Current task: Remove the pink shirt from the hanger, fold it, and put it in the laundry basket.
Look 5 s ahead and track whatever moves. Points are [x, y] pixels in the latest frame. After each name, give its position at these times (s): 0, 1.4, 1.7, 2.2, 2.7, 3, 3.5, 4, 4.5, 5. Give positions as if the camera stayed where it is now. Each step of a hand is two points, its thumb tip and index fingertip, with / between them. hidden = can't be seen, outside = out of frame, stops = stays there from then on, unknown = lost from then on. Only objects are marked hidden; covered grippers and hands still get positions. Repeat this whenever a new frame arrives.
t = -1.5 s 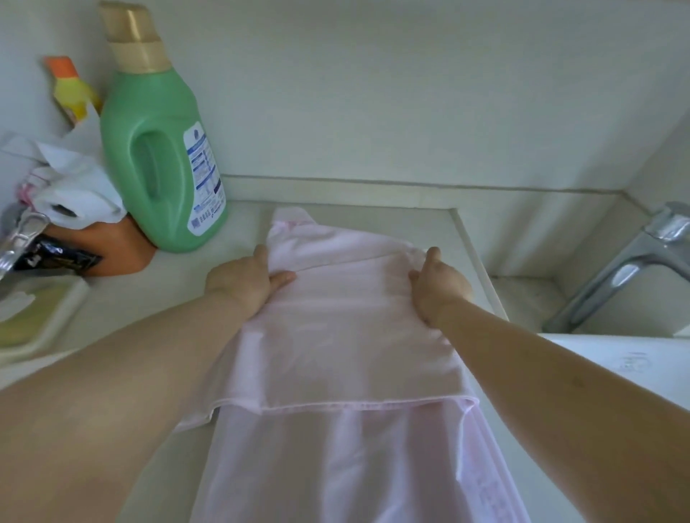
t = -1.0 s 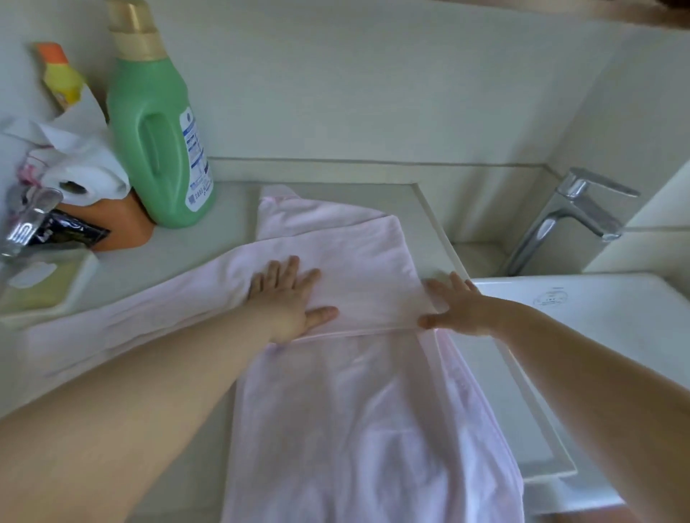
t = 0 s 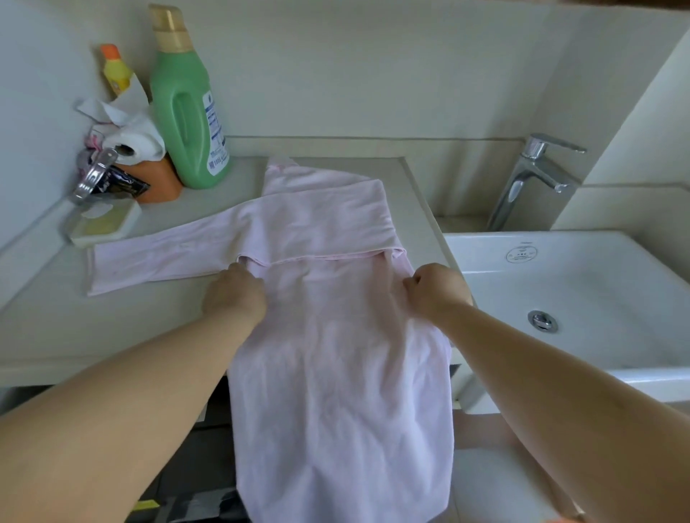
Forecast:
pink shirt: [334, 313] [332, 347] [331, 350] [325, 374] [327, 371] [326, 371] [318, 364] [316, 307] [321, 287] [331, 264]
left hand: [254, 277]/[235, 268] [275, 402]/[260, 397] [275, 444]/[275, 442] outside/[268, 498] outside outside [277, 346]/[268, 305] [286, 286]/[270, 268] [171, 253]/[82, 254] [189, 222]/[157, 215]
right hand: [412, 277]/[419, 296] [405, 432]/[407, 413] [404, 424]/[405, 413] outside/[402, 496] outside/[407, 518] outside [360, 332]/[359, 292] [320, 298]/[352, 265] [280, 259]/[297, 230] [292, 218]/[304, 201]

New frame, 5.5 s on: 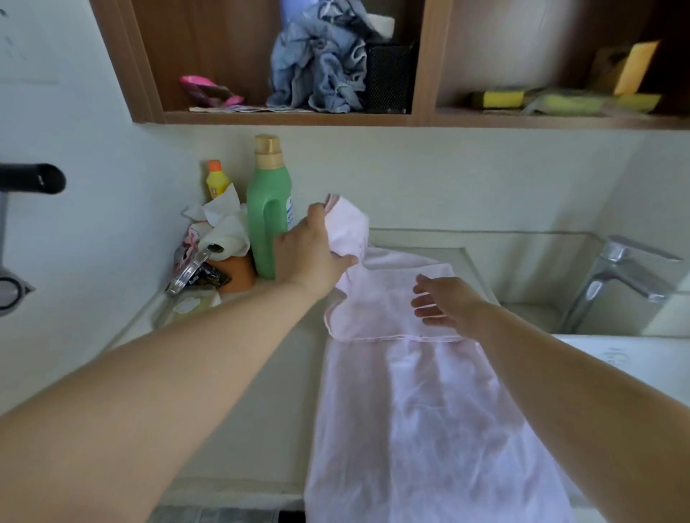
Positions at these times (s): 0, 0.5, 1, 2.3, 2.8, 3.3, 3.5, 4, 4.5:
pink shirt: [415, 383] [422, 417] [423, 429] [408, 359] [404, 346] [403, 336] [404, 348] [408, 367] [405, 367]
left hand: [357, 254]/[321, 215] [420, 376]/[427, 359] [375, 372]/[360, 349] [381, 281]/[361, 271] [359, 256]/[349, 255] [352, 253]/[351, 248] [364, 264]/[368, 262] [335, 290]/[351, 298] [383, 307]/[365, 283]
right hand: [416, 277]/[413, 296] [438, 363]/[426, 362] [455, 439]/[465, 437] [432, 276]/[436, 271] [436, 270]/[437, 267] [457, 257]/[445, 253] [463, 274]/[450, 271] [464, 274]/[456, 279] [401, 304]/[422, 279]

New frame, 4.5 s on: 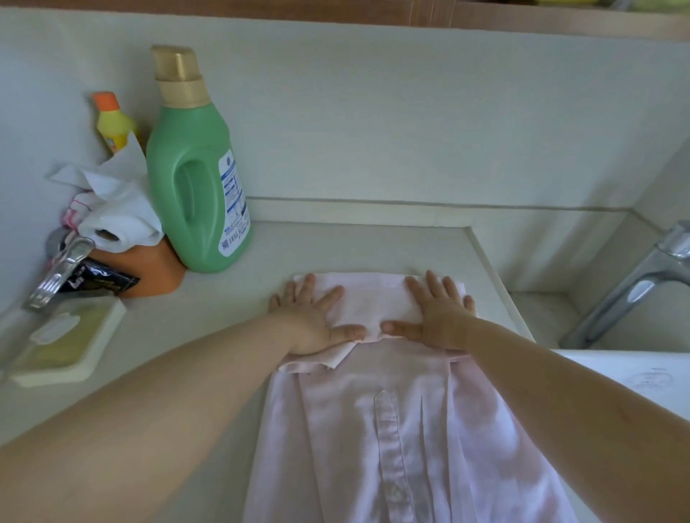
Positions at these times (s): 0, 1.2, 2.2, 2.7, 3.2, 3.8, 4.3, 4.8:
pink shirt: [388, 404] [399, 492] outside outside [380, 437] [390, 436] [387, 435] [400, 474]
left hand: [359, 323]/[337, 282] [315, 398]/[281, 333] outside outside [260, 425]/[246, 425] [258, 481]/[246, 460] [359, 495]/[317, 421] outside
right hand: [385, 316]/[415, 275] [482, 417]/[496, 370] outside outside [494, 432]/[519, 443] [556, 497]/[558, 489] [439, 504]/[455, 423] outside

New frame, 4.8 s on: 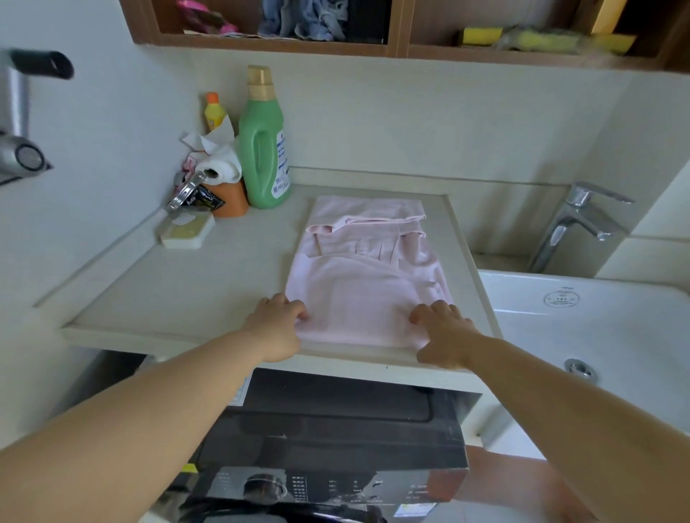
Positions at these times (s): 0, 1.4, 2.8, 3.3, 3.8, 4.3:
pink shirt: [367, 275] [375, 284] [365, 287] [364, 281] [372, 281] [409, 281]
left hand: [288, 334]/[305, 312] [305, 232]/[303, 237] [355, 256]/[334, 238] [339, 257]/[314, 239] [328, 263]/[290, 256] [377, 247]/[369, 247]
right hand: [425, 349]/[411, 316] [431, 235]/[437, 243] [370, 255]/[394, 241] [383, 250]/[413, 232] [417, 272]/[444, 266] [456, 286]/[462, 285]

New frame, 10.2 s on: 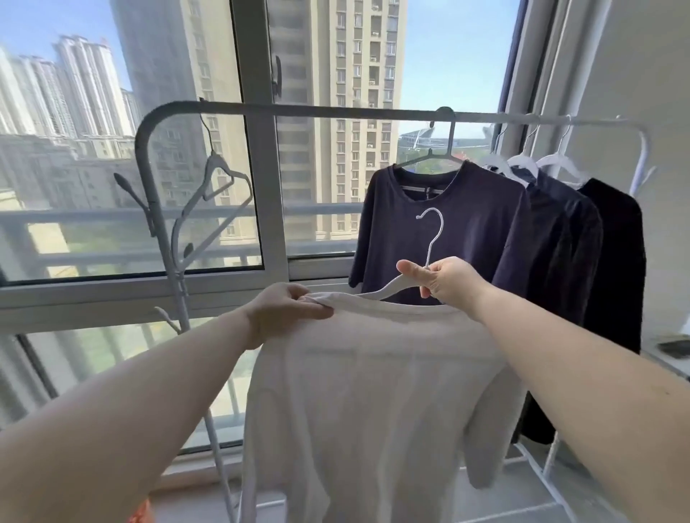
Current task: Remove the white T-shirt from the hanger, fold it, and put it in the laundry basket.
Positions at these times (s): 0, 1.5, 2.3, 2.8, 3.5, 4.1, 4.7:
white T-shirt: [372, 410] [329, 400] [346, 406] [359, 378] [273, 330] [261, 319] [229, 395]
white plastic hanger: [415, 280] [346, 195] [328, 241] [340, 221] [307, 191] [259, 188] [234, 192]
left hand: [335, 319]/[322, 313] [302, 301]/[304, 303] [331, 247]/[316, 233] [356, 294]/[360, 282] [280, 220]/[268, 231] [250, 208]/[240, 220] [218, 270]/[218, 277]
right hand: [398, 261]/[426, 294] [368, 185]/[360, 192] [361, 298]/[360, 320] [355, 250]/[349, 273] [324, 208]/[320, 210] [284, 202]/[280, 208] [233, 304]/[232, 306]

